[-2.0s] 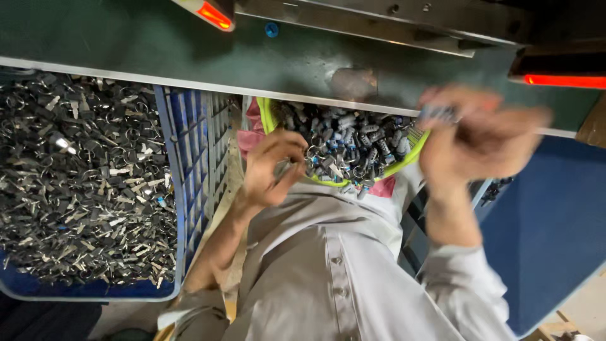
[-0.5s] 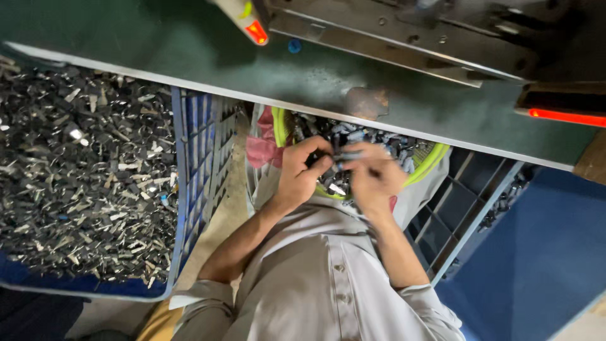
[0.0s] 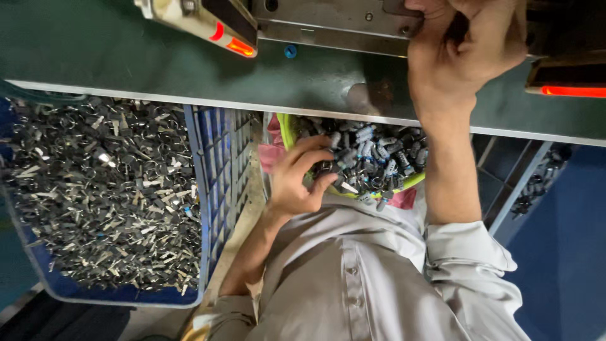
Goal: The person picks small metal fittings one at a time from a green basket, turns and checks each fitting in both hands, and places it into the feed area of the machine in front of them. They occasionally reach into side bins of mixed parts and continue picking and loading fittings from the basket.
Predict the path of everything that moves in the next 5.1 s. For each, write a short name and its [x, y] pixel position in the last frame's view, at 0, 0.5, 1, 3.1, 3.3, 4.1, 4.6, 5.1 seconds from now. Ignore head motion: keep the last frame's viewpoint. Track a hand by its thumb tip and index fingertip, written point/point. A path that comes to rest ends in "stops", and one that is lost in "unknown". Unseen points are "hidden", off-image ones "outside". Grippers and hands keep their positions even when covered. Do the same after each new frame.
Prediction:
left hand: [328, 171]/[322, 158] outside outside outside [96, 27]/[82, 17] [340, 170]/[337, 156] [327, 165]/[327, 159] [328, 164]/[322, 155]
right hand: outside/[437, 3] [412, 14]/[412, 22] [397, 22]/[412, 12] [420, 65]/[442, 51] [378, 144]/[388, 141] [357, 172]/[348, 154] [368, 161]/[365, 151] [432, 6]/outside

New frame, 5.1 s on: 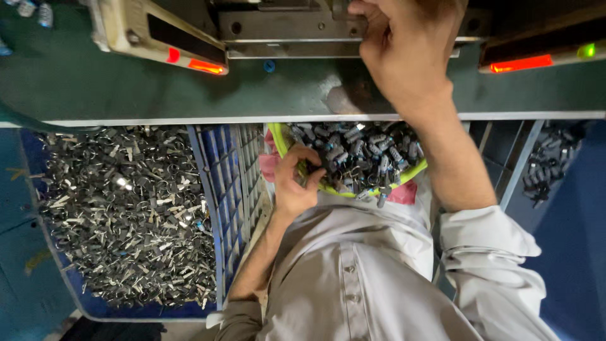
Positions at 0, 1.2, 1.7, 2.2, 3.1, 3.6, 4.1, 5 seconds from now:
bunch of black-headed keys: [308, 168] [324, 174] [326, 171] [324, 169] [328, 165] [326, 164] [327, 170] [314, 188]
left hand: [320, 170]/[312, 162] [325, 175]/[324, 166] [333, 174]/[328, 162] [327, 164]/[326, 158] [332, 175]/[326, 174] [336, 173]/[330, 153] [344, 169]/[339, 164] [325, 196]/[323, 191]
right hand: [377, 13]/[363, 4] [356, 151]/[364, 144] unknown

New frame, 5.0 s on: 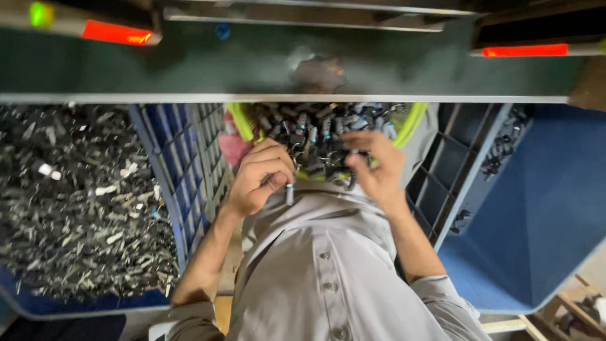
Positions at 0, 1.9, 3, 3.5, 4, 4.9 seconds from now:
bunch of black-headed keys: [282, 172] [293, 156] [275, 153] [291, 150] [294, 161] [300, 139]
left hand: [294, 182]/[291, 176] [300, 166]/[300, 155] [280, 161]/[284, 141] [308, 154]/[301, 141] [301, 146]/[294, 142] [307, 149]/[309, 141]

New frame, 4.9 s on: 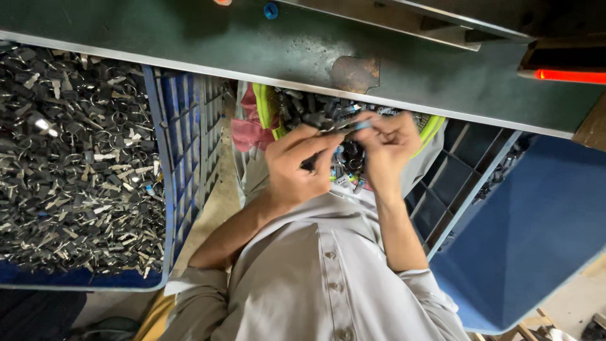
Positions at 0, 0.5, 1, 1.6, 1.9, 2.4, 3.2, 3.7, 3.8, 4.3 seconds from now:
bunch of black-headed keys: [324, 133] [308, 140] [292, 149] [310, 154] [300, 158] [298, 132] [302, 147] [294, 149] [292, 152] [319, 144]
metal fitting with blue end: hidden hidden hidden hidden hidden hidden [328, 150] [358, 129] [381, 120] outside
left hand: [328, 143]/[334, 136] [305, 151]/[293, 129] [289, 162]/[273, 140] [324, 168]/[321, 149] [320, 159]/[318, 150] [306, 152]/[299, 112] [305, 168]/[298, 148] [304, 168]/[325, 159] [298, 167]/[318, 162] [315, 156]/[326, 159]

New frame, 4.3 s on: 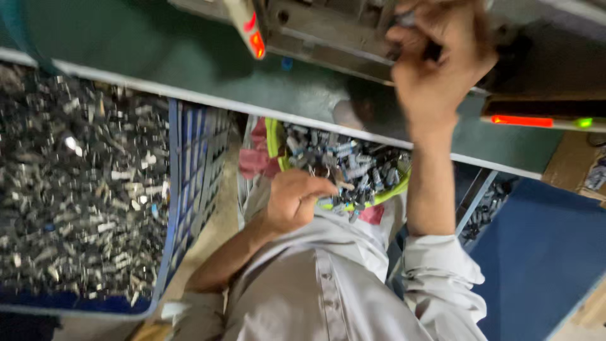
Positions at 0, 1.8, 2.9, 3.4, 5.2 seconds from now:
bunch of black-headed keys: [322, 175] [318, 196] [304, 164] [312, 172] [305, 191]
left hand: [317, 187]/[328, 189] [333, 212]/[326, 198] [318, 189]/[317, 184] [321, 183]/[323, 145] [322, 229]/[309, 221]
right hand: [416, 23]/[418, 20] [422, 58]/[413, 44] [424, 122]/[460, 127] [419, 42]/[406, 35] [415, 34]/[411, 31]

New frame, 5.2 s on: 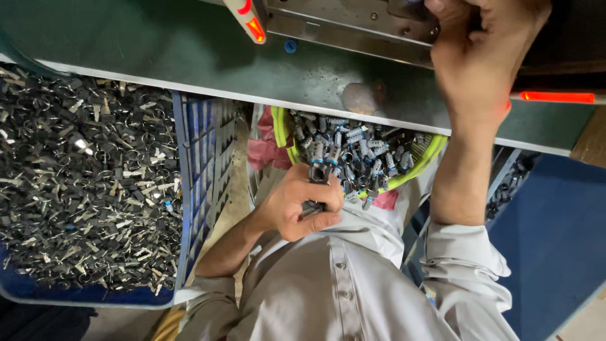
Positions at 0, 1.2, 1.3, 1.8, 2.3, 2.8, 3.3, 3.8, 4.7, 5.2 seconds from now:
bunch of black-headed keys: [318, 182] [317, 164] [320, 161] [325, 170] [329, 158] [46, 211] hidden hidden hidden hidden
metal fitting with blue end: hidden [434, 97] [438, 28] outside outside hidden hidden hidden hidden hidden
metal fitting with blue end: hidden hidden hidden [343, 158] [361, 151] [458, 63] outside outside hidden hidden
metal fitting with blue end: hidden hidden hidden hidden hidden hidden hidden [344, 145] [345, 155] [409, 102]
left hand: [338, 221]/[324, 213] [321, 164]/[326, 147] [324, 167]/[322, 134] [333, 175]/[341, 145] [342, 164]/[343, 153] [107, 205]/[78, 203] [232, 136]/[217, 134] [292, 148]/[290, 137] [328, 164]/[334, 158] [303, 152]/[308, 147]
right hand: [436, 0]/outside [438, 92]/[479, 95] [452, 44]/[449, 28] [412, 112]/[417, 106] [356, 154]/[379, 143] [449, 54]/[455, 56] outside [352, 145]/[343, 141] [348, 157]/[357, 148] [397, 99]/[417, 101]

